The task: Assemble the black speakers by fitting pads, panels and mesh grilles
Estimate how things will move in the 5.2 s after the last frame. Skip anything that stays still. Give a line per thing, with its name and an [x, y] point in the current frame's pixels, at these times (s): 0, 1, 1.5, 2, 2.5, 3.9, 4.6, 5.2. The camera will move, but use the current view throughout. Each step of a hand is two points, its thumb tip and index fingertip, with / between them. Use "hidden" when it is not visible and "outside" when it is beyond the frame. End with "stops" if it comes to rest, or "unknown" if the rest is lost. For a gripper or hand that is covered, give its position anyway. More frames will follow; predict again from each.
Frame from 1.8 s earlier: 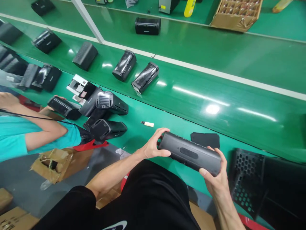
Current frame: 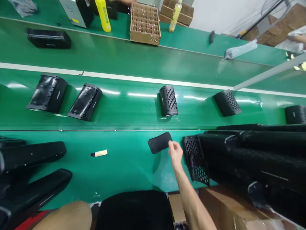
black honeycomb grille panel: [200, 170] [144, 163] [141, 160] [141, 160] [141, 160] [140, 160] [141, 169] [142, 171]
thin black mesh pad: hidden [162, 141] [162, 143] [163, 143] [199, 144] [140, 160] [140, 169] [142, 171]
right hand: [174, 139]/[171, 141] [150, 156]/[151, 155] [158, 144]/[159, 146] [173, 140]/[173, 144] [207, 146]/[205, 148] [151, 157]/[156, 155] [154, 163]/[157, 158] [158, 162]/[160, 159]

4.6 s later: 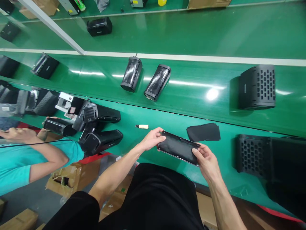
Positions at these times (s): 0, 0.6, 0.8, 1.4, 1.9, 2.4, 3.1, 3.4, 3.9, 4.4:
left hand: [168, 137]/[164, 134] [168, 139]/[164, 134] [169, 140]/[165, 134] [168, 142]/[166, 133] [168, 146]/[167, 133] [168, 145]/[168, 133] [168, 146]/[168, 134] [168, 143]/[168, 133] [168, 140]/[167, 133] [169, 140]/[166, 133]
right hand: [193, 148]/[195, 145] [199, 147]/[200, 147] [200, 146]/[200, 146] [202, 147]/[203, 146] [202, 148]/[204, 146] [203, 148]/[204, 147] [202, 148]/[204, 146] [203, 147]/[204, 146] stops

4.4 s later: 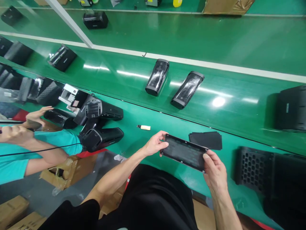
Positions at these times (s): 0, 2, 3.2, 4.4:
black speaker: [187, 90] [188, 92] [164, 143] [176, 178]
black honeycomb grille panel: [185, 153] [159, 130] [177, 150] hidden
thin black mesh pad: [185, 153] [159, 130] hidden hidden
left hand: [171, 144]/[169, 136] [146, 130]/[166, 119] [174, 134]/[183, 124] [171, 154]/[177, 136]
right hand: [204, 154]/[205, 152] [189, 101]/[202, 87] [181, 149]/[201, 122] [213, 166]/[203, 134]

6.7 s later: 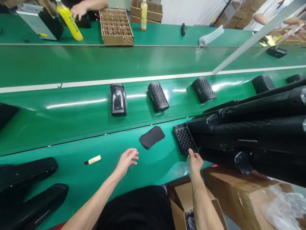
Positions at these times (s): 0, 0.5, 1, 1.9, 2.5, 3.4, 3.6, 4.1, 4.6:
black honeycomb grille panel: [185, 139] [138, 163] [134, 166] [134, 166] [134, 166] [134, 166] [134, 166] [133, 166] [136, 166]
thin black mesh pad: [152, 137] [152, 137] [152, 137] [162, 129] [166, 139] [140, 160] [139, 163] [149, 174] [140, 163]
left hand: [137, 150]/[137, 151] [126, 159]/[127, 158] [135, 146]/[134, 149] [148, 136]/[143, 134] [153, 136]/[151, 133] unknown
right hand: [190, 148]/[190, 155] [149, 155]/[156, 159] [147, 141]/[152, 145] [172, 124]/[174, 128] [176, 135]/[171, 132] [151, 155]/[151, 156] [149, 160]/[150, 161] [148, 167]/[153, 167] [152, 162]/[157, 157]

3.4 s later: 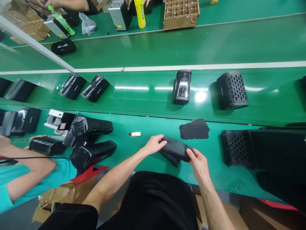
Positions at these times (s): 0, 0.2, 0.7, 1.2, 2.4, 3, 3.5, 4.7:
thin black mesh pad: [175, 149] [172, 151] [184, 165] [172, 152] [172, 156] [174, 156] [174, 156] [175, 154]
right hand: [186, 149]/[185, 150] [182, 152]/[182, 155] [182, 158]/[186, 161] [184, 156]/[189, 154] [186, 155]/[189, 157] [189, 153]/[192, 156] [190, 153]/[193, 156] [193, 153]/[195, 152]

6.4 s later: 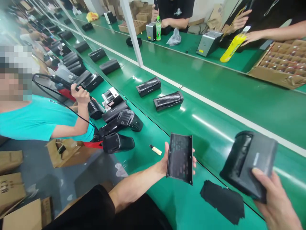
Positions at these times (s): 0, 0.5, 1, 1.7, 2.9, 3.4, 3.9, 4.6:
black speaker: [250, 165] [201, 209] [203, 187] [197, 190] [210, 222] [189, 200] [182, 198] [190, 192]
black honeycomb grille panel: [180, 158] [182, 167] [180, 172] [173, 175] [179, 171] [186, 186] [185, 198] [187, 187]
thin black mesh pad: [180, 158] [182, 167] [180, 172] [173, 175] [179, 171] hidden hidden hidden
left hand: [166, 141]/[193, 151] [168, 151]/[197, 168] [167, 151]/[191, 171] [170, 175]/[174, 163] [173, 155]/[185, 169] [188, 179]/[198, 173] [188, 179]/[200, 173] [201, 180]/[195, 165]
right hand: [246, 164]/[251, 159] [208, 203]/[241, 185] [208, 184]/[233, 175] [197, 189]/[221, 186] [213, 219]/[249, 211] [199, 205]/[228, 192] unknown

